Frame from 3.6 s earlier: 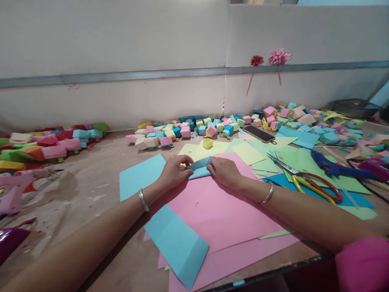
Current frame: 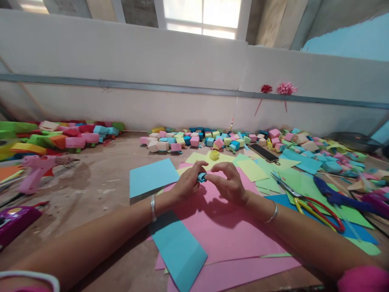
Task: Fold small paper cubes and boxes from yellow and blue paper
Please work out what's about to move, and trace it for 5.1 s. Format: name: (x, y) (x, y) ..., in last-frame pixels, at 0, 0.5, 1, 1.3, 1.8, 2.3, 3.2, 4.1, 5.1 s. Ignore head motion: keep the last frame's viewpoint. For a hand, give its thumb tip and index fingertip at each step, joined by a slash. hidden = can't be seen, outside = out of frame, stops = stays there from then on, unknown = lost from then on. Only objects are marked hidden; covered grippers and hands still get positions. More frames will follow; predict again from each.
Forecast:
folded light blue paper: (202, 177) (210, 176) (210, 176) (211, 175) (211, 176) (213, 173) (209, 179) (216, 185) (207, 178)
left hand: (197, 182)/(208, 167) (208, 183)/(212, 182) (212, 181)/(215, 185) (210, 177)/(213, 183) (210, 178)/(212, 183) (209, 177)/(211, 179) (208, 171)/(204, 175) (210, 171)/(206, 177) (204, 165)/(197, 172)
right hand: (214, 177)/(206, 179) (218, 178)/(215, 181) (218, 172)/(221, 176) (218, 171)/(221, 172) (219, 169)/(220, 170) (216, 170)/(215, 166) (209, 175)/(213, 169) (213, 172)/(219, 181) (211, 174)/(218, 183)

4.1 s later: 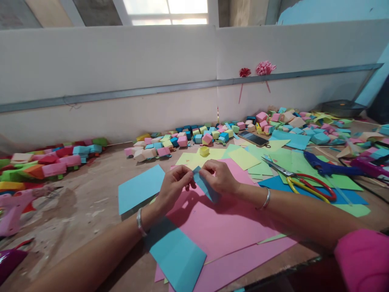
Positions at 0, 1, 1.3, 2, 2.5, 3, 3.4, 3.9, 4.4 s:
folded light blue paper: (205, 184) (197, 178) (198, 181) (194, 172) (199, 168) (196, 174) (197, 173) (197, 172) (195, 166)
left hand: (196, 172)/(193, 178) (190, 166)/(185, 174) (194, 170)/(189, 176) (188, 165)/(186, 166) (189, 172)/(193, 172) (193, 175)/(196, 172) (190, 173)/(193, 173) (189, 174)/(192, 175) (192, 173)/(191, 177)
right hand: (200, 171)/(208, 179) (200, 173)/(209, 180) (199, 174)/(210, 182) (203, 170)/(209, 175) (208, 160)/(214, 167) (199, 172)/(199, 174) (204, 167)/(204, 168) (205, 163)/(206, 163) (201, 165)/(200, 160)

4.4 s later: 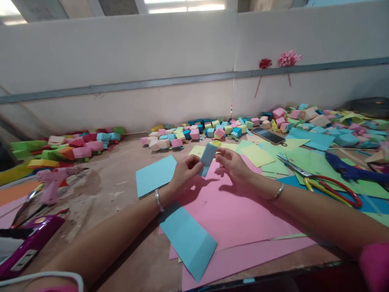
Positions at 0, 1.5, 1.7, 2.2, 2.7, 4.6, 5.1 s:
folded light blue paper: (208, 157) (209, 175) (206, 171) (206, 165) (209, 169) (205, 164) (205, 168)
left hand: (204, 165)/(202, 168) (207, 164)/(203, 169) (200, 155)/(203, 153) (205, 163)/(206, 165) (204, 159)/(203, 164) (206, 172)/(208, 160) (212, 174)/(210, 168)
right hand: (214, 157)/(212, 152) (210, 172)/(218, 179) (209, 170)/(217, 177) (207, 170)/(214, 176) (211, 174)/(221, 178) (217, 165)/(216, 164) (212, 169)/(215, 165)

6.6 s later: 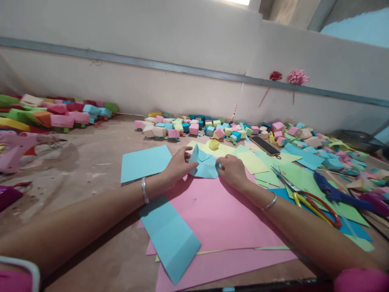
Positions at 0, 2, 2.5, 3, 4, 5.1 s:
folded light blue paper: (204, 164) (204, 171) (203, 173) (203, 172) (200, 173) (197, 173)
left hand: (198, 164)/(195, 149) (198, 192)/(197, 182) (197, 191)/(199, 182) (198, 188)/(194, 186) (188, 175)/(186, 174) (179, 194)/(179, 203)

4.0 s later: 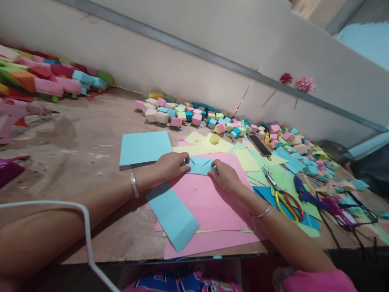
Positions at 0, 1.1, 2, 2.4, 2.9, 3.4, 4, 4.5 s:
folded light blue paper: (200, 165) (198, 166) (206, 174) (207, 181) (210, 173) stops
left hand: (189, 167)/(187, 165) (181, 183)/(180, 191) (191, 173)/(201, 173) (195, 170)/(206, 167) (207, 181)/(208, 174) (202, 174)/(201, 172) (206, 181)/(206, 182) (196, 181)/(192, 187)
right hand: (211, 172)/(212, 167) (220, 185)/(218, 186) (229, 172)/(221, 163) (223, 176)/(218, 174) (221, 179)/(217, 183) (222, 176)/(221, 174) (217, 183)/(212, 178) (228, 195)/(228, 199)

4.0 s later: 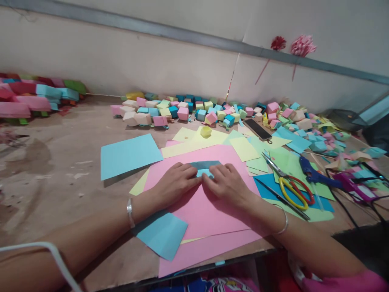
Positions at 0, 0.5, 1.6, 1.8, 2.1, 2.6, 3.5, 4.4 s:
folded light blue paper: (204, 169) (207, 171) (203, 174) (204, 174) (202, 169) (171, 136) (171, 158) (169, 165)
left hand: (199, 182)/(199, 183) (189, 183)/(185, 191) (186, 181)/(196, 183) (186, 182)/(196, 183) (189, 171)/(194, 161) (177, 154)/(180, 146) (179, 152)/(177, 148) (172, 153)/(170, 146)
right hand: (211, 182)/(206, 177) (226, 193)/(227, 196) (214, 183)/(216, 188) (208, 190)/(214, 181) (213, 180)/(211, 180) (186, 150)/(182, 150) (183, 152)/(184, 152) (185, 154)/(181, 156)

